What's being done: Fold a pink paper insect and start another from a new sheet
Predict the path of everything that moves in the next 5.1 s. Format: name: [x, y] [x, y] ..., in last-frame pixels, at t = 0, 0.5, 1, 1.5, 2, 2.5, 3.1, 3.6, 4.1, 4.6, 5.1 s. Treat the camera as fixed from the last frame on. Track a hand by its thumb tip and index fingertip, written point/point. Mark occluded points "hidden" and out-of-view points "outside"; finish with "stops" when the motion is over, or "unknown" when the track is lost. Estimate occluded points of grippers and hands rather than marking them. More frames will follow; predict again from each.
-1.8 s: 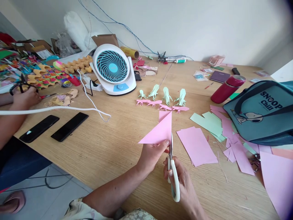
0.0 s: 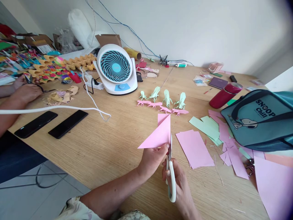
white-handled scissors: [170, 166] [170, 166] [170, 166] [173, 166] [174, 166] [176, 163] [205, 160] [194, 158] [191, 160] [178, 168] [173, 171]
pink paper folded into a triangle: [159, 136] [159, 136] [159, 136] [162, 138] [162, 138] [163, 137] [179, 152] [178, 149] [170, 148] [156, 136] [153, 135]
left hand: [169, 144]/[168, 148] [168, 143]/[168, 149] [169, 144]/[168, 148] [172, 147]/[168, 155] [172, 147]/[170, 149] [174, 146]/[170, 146] [191, 166]/[187, 156] [177, 153]/[174, 148] [175, 144]/[169, 147] [156, 127]/[153, 130] [153, 125]/[151, 128]
right hand: [166, 169]/[165, 173] [166, 169]/[164, 173] [165, 169]/[164, 172] [168, 169]/[167, 175] [169, 169]/[167, 171] [171, 168]/[168, 167] [188, 159]/[193, 153] [182, 159]/[188, 155] [181, 163]/[184, 156] [183, 172]/[167, 173] [176, 177]/[164, 181]

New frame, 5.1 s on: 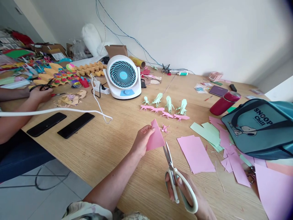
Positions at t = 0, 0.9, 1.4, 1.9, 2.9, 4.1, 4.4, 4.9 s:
pink paper folded into a triangle: [156, 137] [160, 144] [160, 145] [160, 148] [160, 149] [161, 151] [162, 152] [162, 154]
left hand: [156, 128]/[154, 131] [169, 145]/[167, 144] [165, 138]/[164, 143] [166, 139]/[165, 142] [166, 139]/[165, 141] [166, 142]/[165, 144] [166, 142]/[166, 142] [165, 140]/[165, 142]

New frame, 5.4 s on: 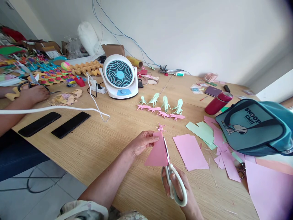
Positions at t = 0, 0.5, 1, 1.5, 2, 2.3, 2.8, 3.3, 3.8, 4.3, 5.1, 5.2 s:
white-handled scissors: [170, 169] [170, 168] [171, 168] [170, 169] [169, 169] [170, 169] [170, 168] [170, 168] [170, 168] [185, 160] [209, 159] [226, 163]
pink paper folded into a triangle: [157, 153] [158, 156] [159, 157] [158, 158] [158, 159] [157, 159] [157, 160] [157, 160] [157, 160] [158, 157] [153, 154] [153, 153]
pink paper strip: hidden hidden hidden hidden hidden hidden hidden hidden hidden [167, 158] [194, 148] [199, 152]
left hand: [160, 138]/[158, 141] [162, 142]/[159, 144] [163, 142]/[159, 145] [163, 140]/[157, 144] [163, 141]/[158, 145] [163, 141]/[158, 145] [162, 141]/[157, 145] [163, 142]/[157, 145] [163, 142]/[155, 146] [163, 140]/[158, 144] [164, 141]/[164, 138] [163, 139]/[162, 136]
right hand: [171, 174]/[165, 179] [170, 172]/[163, 178] [171, 173]/[163, 178] [170, 173]/[161, 180] [170, 173]/[164, 183] [170, 173]/[166, 183] [169, 172]/[166, 183] [169, 172]/[166, 186] [169, 171]/[167, 185] [176, 164]/[175, 160] [193, 158]/[200, 156] [208, 162]/[218, 162]

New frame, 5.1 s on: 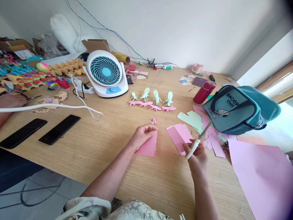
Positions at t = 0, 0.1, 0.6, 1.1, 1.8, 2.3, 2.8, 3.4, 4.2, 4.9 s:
white-handled scissors: [197, 142] [212, 143] [176, 144] [179, 144] [184, 144] [184, 145] [184, 144] stops
pink paper folded into a triangle: [148, 145] [148, 144] [154, 146] [161, 143] [161, 142] [160, 141] [157, 138] [161, 138] [158, 140] [155, 139]
pink paper strip: [185, 134] [189, 138] [207, 150] stops
left hand: [157, 132]/[157, 130] [156, 130]/[155, 128] [158, 130]/[155, 127] [169, 143]/[164, 146] [168, 143]/[165, 146] [168, 144]/[167, 147] [165, 139]/[163, 140] [164, 144]/[166, 147] [163, 139]/[162, 139] [162, 136]/[159, 138]
right hand: [184, 144]/[190, 141] [197, 145]/[205, 144] [166, 149]/[171, 145] [167, 148]/[172, 144] [171, 146]/[175, 143] [171, 147]/[176, 144] [172, 147]/[175, 143] [183, 145]/[178, 141] [179, 145]/[175, 142] [182, 147]/[179, 145]

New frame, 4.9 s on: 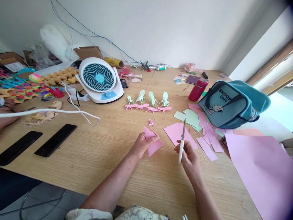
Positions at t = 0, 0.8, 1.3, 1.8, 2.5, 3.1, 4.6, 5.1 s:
white-handled scissors: [182, 142] [217, 161] [218, 158] stops
pink paper folded into a triangle: [153, 141] [150, 142] [150, 143] [152, 142] [154, 143] [156, 143] [151, 155] [150, 152]
left hand: [160, 138]/[157, 140] [158, 135]/[155, 135] [158, 136]/[155, 134] [156, 137]/[154, 132] [156, 133]/[155, 128] [154, 131]/[156, 128] [151, 156]/[153, 156] [155, 157]/[156, 158]
right hand: [180, 147]/[178, 145] [218, 164]/[221, 165] unknown

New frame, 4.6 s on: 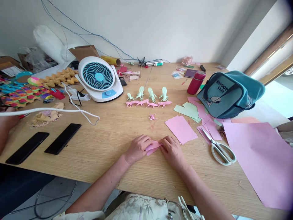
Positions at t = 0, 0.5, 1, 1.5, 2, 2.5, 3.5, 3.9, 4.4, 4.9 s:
pink paper folded into a triangle: [153, 147] [153, 144] [147, 140] [147, 138] [146, 136] stops
left hand: [154, 147]/[155, 147] [158, 148]/[158, 149] [159, 145]/[159, 147] [157, 147]/[156, 148] [158, 147]/[158, 147] [160, 145]/[157, 148] stops
right hand: [162, 145]/[159, 145] [161, 145]/[158, 146] [162, 145]/[160, 146] [167, 149]/[165, 151] [163, 147]/[164, 151] [168, 146]/[166, 148] [170, 157]/[162, 148] stops

